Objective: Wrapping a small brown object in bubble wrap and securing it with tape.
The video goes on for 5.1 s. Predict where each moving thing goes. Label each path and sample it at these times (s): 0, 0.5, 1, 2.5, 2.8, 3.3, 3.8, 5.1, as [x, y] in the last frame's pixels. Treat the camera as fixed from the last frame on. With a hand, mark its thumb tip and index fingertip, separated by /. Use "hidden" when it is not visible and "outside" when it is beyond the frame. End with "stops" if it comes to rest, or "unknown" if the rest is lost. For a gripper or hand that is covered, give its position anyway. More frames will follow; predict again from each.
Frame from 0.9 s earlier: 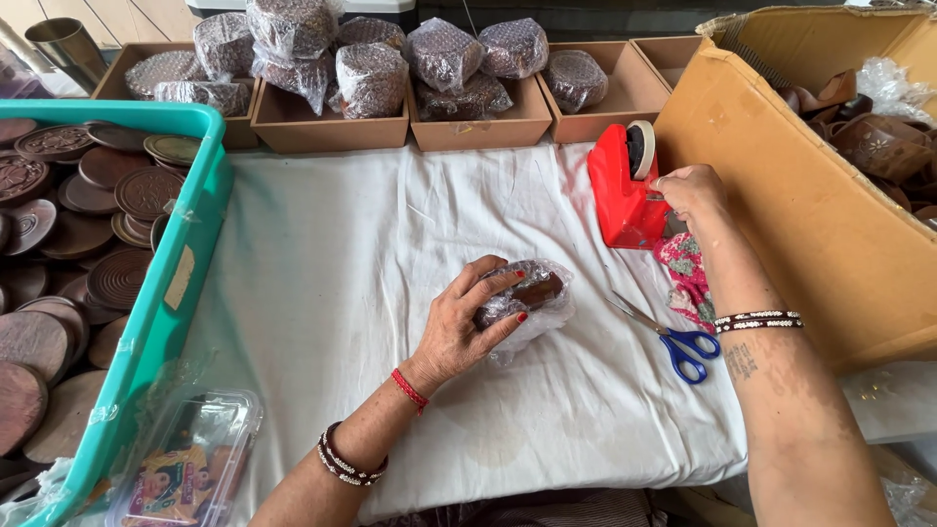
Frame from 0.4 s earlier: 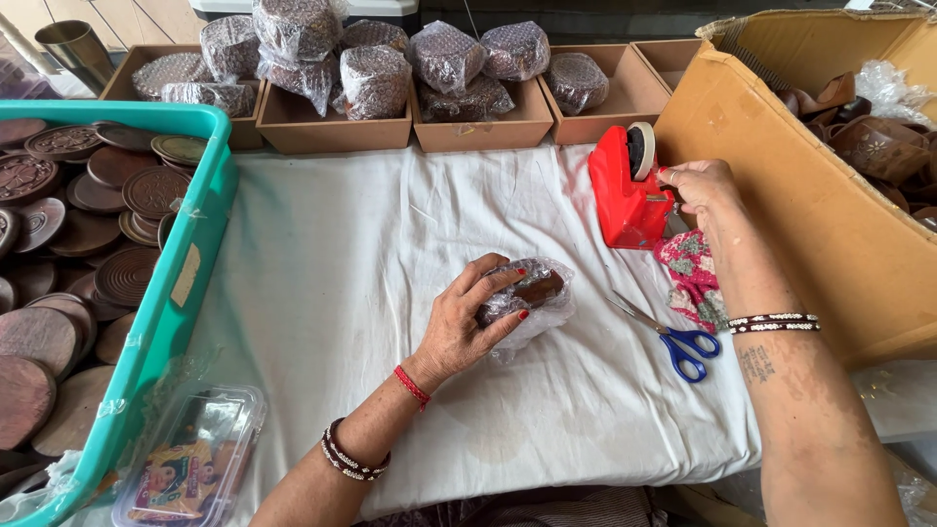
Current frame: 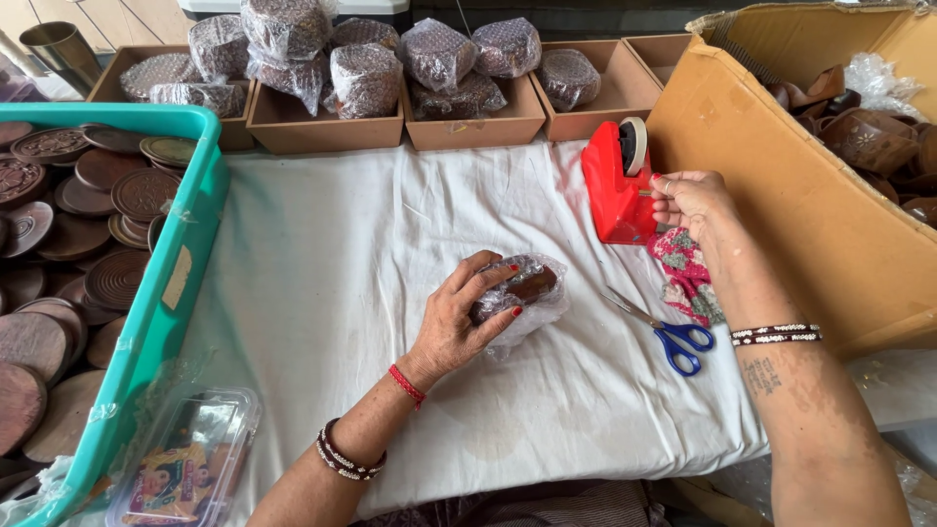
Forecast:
bubble-wrapped round brown wooden object: [518, 293] [517, 293] [521, 294] [525, 291] [518, 292] [510, 287] [514, 288] [558, 271]
strip of clear tape: [646, 192] [647, 194] [654, 201] [537, 286] [533, 289] [532, 286] hidden hidden
left hand: [520, 314]/[514, 272] [519, 315]/[513, 271] [523, 315]/[517, 273] [530, 319]/[521, 274] [525, 318]/[515, 273] [516, 301]/[499, 257] [528, 319]/[487, 246] [511, 285]/[480, 241]
right hand: [656, 179]/[655, 184] [652, 198]/[652, 204] [657, 206]/[656, 209] [545, 286]/[564, 304] [538, 289]/[555, 308] [537, 287]/[551, 300] [555, 285]/[566, 282] [593, 250]/[575, 227]

